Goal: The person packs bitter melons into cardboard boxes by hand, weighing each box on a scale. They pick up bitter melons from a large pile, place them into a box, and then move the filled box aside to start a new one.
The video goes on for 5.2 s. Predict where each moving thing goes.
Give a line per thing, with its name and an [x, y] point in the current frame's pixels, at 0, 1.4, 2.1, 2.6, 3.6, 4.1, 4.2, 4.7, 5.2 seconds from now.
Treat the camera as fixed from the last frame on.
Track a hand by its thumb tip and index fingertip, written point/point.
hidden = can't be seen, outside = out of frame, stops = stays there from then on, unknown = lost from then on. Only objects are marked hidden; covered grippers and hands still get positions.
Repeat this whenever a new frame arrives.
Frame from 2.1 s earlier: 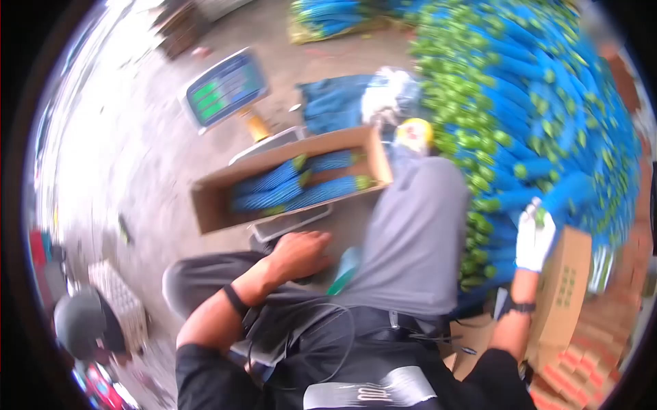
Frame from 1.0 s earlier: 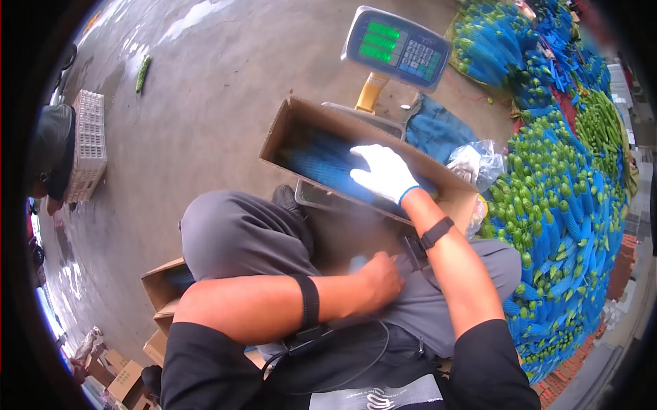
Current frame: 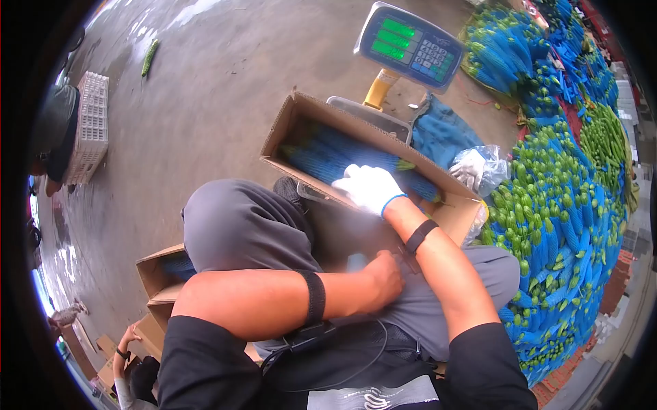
long cardboard box: [370, 169] [370, 169] [370, 169] [370, 169] [370, 169] [370, 169] [370, 169] [378, 165] [347, 157]
long cardboard box of bitter melons: [164, 272] [164, 272] [182, 278] [178, 281] [136, 286] stops
left hand: [379, 291]/[383, 284] [327, 259]/[312, 235] [268, 224]/[260, 218] [267, 237]/[266, 234] [292, 264]/[292, 261] [295, 269]/[295, 269] [293, 271]/[294, 270] [257, 178]/[261, 180] [276, 158]/[274, 156]
right hand: [350, 194]/[338, 188] [478, 186]/[486, 178] [475, 194]/[475, 183] [476, 195]/[479, 183] [472, 189]/[470, 161] [472, 192]/[473, 166] [478, 192]/[478, 174] [470, 207]/[472, 209] [483, 187]/[484, 181]

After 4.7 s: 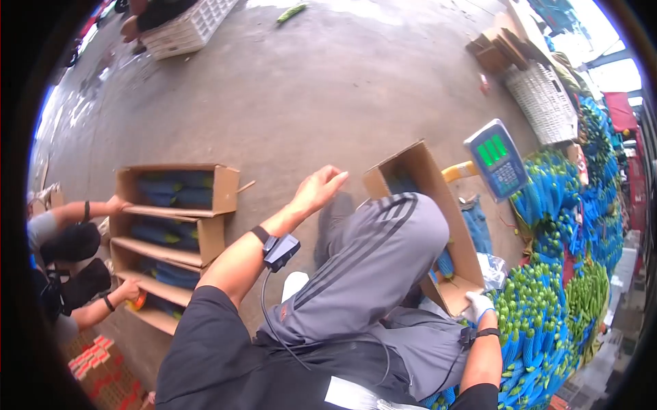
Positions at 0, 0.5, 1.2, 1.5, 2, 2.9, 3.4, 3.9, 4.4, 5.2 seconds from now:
long cardboard box: [431, 225] [424, 208] [259, 205] [206, 259] hidden hidden hidden hidden hidden hidden
long cardboard box: hidden hidden hidden hidden hidden outside outside outside [569, 343] [435, 208]
left hand: [347, 179]/[340, 182] [362, 173]/[358, 171] [201, 263]/[200, 266] [199, 276]/[197, 277] [325, 139]/[323, 135] [455, 175]/[449, 173] [462, 191]/[453, 189] [472, 202]/[462, 199] [463, 193]/[455, 187] [425, 193]/[425, 185]
right hand: [467, 293]/[466, 296] [484, 281]/[486, 278] [389, 192]/[384, 186] [454, 240]/[455, 228] [492, 368]/[494, 363] outside outside outside [533, 403]/[542, 397] [442, 240]/[439, 238]

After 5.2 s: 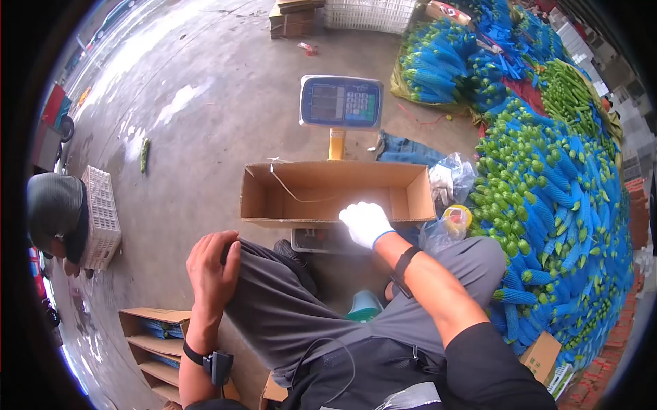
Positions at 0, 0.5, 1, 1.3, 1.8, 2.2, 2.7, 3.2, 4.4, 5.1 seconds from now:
long cardboard box: [337, 193] [334, 200] [334, 200] [334, 200] [334, 200] [334, 200] [334, 200] [334, 200] [334, 200] [321, 194]
thin white strip: [287, 191] [287, 191] [281, 168] [172, 96] [188, 178] stops
pair of blue-netted bitter melons: hidden hidden hidden hidden [537, 269] [537, 269] [534, 269] [534, 243] [564, 203] [294, 199]
left hand: [236, 244]/[234, 237] [266, 211]/[268, 197] [271, 147]/[274, 147] [134, 97]/[138, 89] [192, 184]/[188, 170] [271, 189]/[272, 179] [286, 192]/[281, 186] [277, 185]/[275, 178] [328, 231]/[331, 204] [350, 249]/[350, 238]
right hand: [351, 221]/[350, 221] [351, 246]/[348, 233] [477, 293]/[477, 272] [506, 294]/[506, 278] [488, 309]/[492, 299] [515, 310]/[527, 300] [533, 274]/[535, 266] [525, 244]/[535, 231] [553, 208]/[573, 185] [286, 207]/[287, 179]

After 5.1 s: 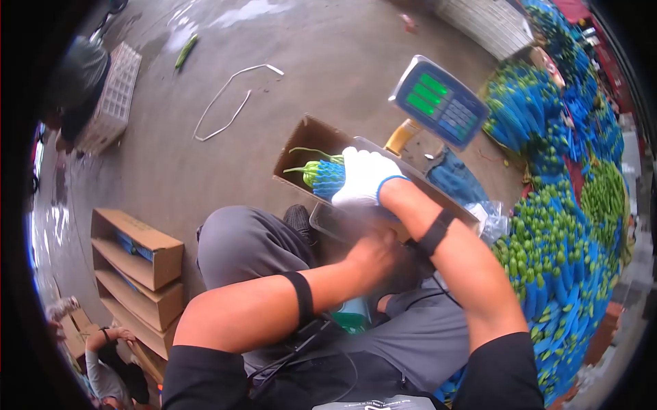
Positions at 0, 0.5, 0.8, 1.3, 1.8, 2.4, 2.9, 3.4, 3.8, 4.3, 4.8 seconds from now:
long cardboard box: [370, 184] [368, 188] [358, 191] [391, 206] [390, 208] [376, 206] [374, 204] [378, 199] [363, 193] [377, 196] [381, 197]
pair of blue-netted bitter melons: hidden hidden hidden [570, 288] [574, 285] [571, 278] [568, 272] [561, 243] [406, 210] [392, 213] [398, 218]
left hand: [385, 267]/[388, 255] [375, 273]/[375, 264] [372, 268]/[379, 253] [396, 281]/[419, 252] [412, 271]/[424, 252] [411, 264]/[414, 251] [407, 268]/[412, 254] [403, 279]/[417, 251] [404, 273]/[402, 264] [391, 287]/[399, 272] [404, 289]/[409, 276]
right hand: [341, 194]/[353, 160] [340, 197]/[337, 179] [369, 170]/[362, 152] [516, 283]/[524, 279] [556, 282]/[569, 276] [556, 273]/[568, 256] [559, 273]/[576, 258] [539, 256]/[564, 203] [381, 211]/[390, 170] [389, 229]/[403, 200] [412, 232]/[420, 213]

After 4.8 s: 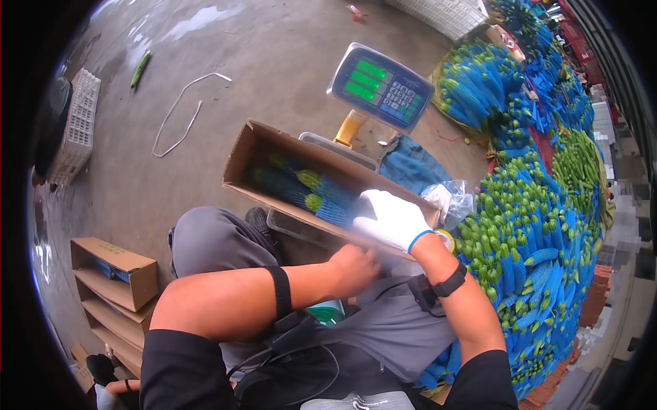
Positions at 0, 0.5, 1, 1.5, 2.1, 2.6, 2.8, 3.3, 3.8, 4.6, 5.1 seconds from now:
long cardboard box: [331, 190] [330, 191] [328, 196] [301, 194] [175, 211] [166, 223] [164, 225] hidden hidden hidden hidden
left hand: [363, 282]/[368, 267] [366, 283]/[370, 269] [255, 126]/[243, 124] [268, 195]/[278, 213] [153, 232]/[167, 238] [160, 251]/[174, 257] [175, 240]/[186, 246] [205, 204]/[205, 204] [274, 181]/[268, 172] [267, 160]/[273, 141] [286, 186]/[291, 166]
right hand: [359, 222]/[367, 200] [372, 232]/[379, 210] [422, 225]/[431, 225] [427, 224]/[433, 220] [260, 201]/[270, 200] [279, 232]/[275, 219] [321, 247]/[319, 225] [477, 324]/[484, 312] [446, 393]/[450, 399] outside outside

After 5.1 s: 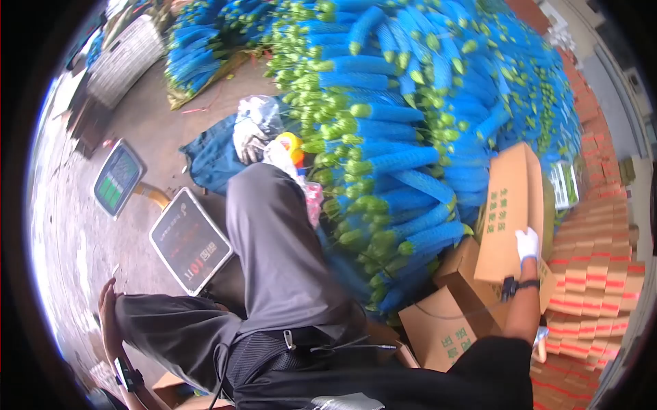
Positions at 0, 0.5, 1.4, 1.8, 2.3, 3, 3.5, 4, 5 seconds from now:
long cardboard box: [511, 213] [457, 83] [151, 226] [167, 221] [175, 220] [151, 243] [144, 260] [153, 264] [150, 262]
pair of blue-netted bitter melons: hidden hidden [277, 56] [331, 64] [334, 66] [138, 126] [106, 293] [149, 280] [167, 266]
left hand: [110, 290]/[111, 279] [148, 279]/[145, 258] [171, 257]/[171, 252] [178, 255]/[180, 247] [182, 256]/[184, 244] [185, 268]/[181, 255] [182, 260]/[183, 244] [205, 288]/[192, 258] [194, 286]/[188, 262]
right hand: [518, 231]/[521, 230] [511, 172]/[513, 161] [176, 178]/[175, 160] [320, 84]/[319, 57] [318, 86]/[318, 69] [127, 133]/[102, 116] [136, 290]/[129, 282] [169, 268]/[166, 255] [188, 229]/[186, 221]

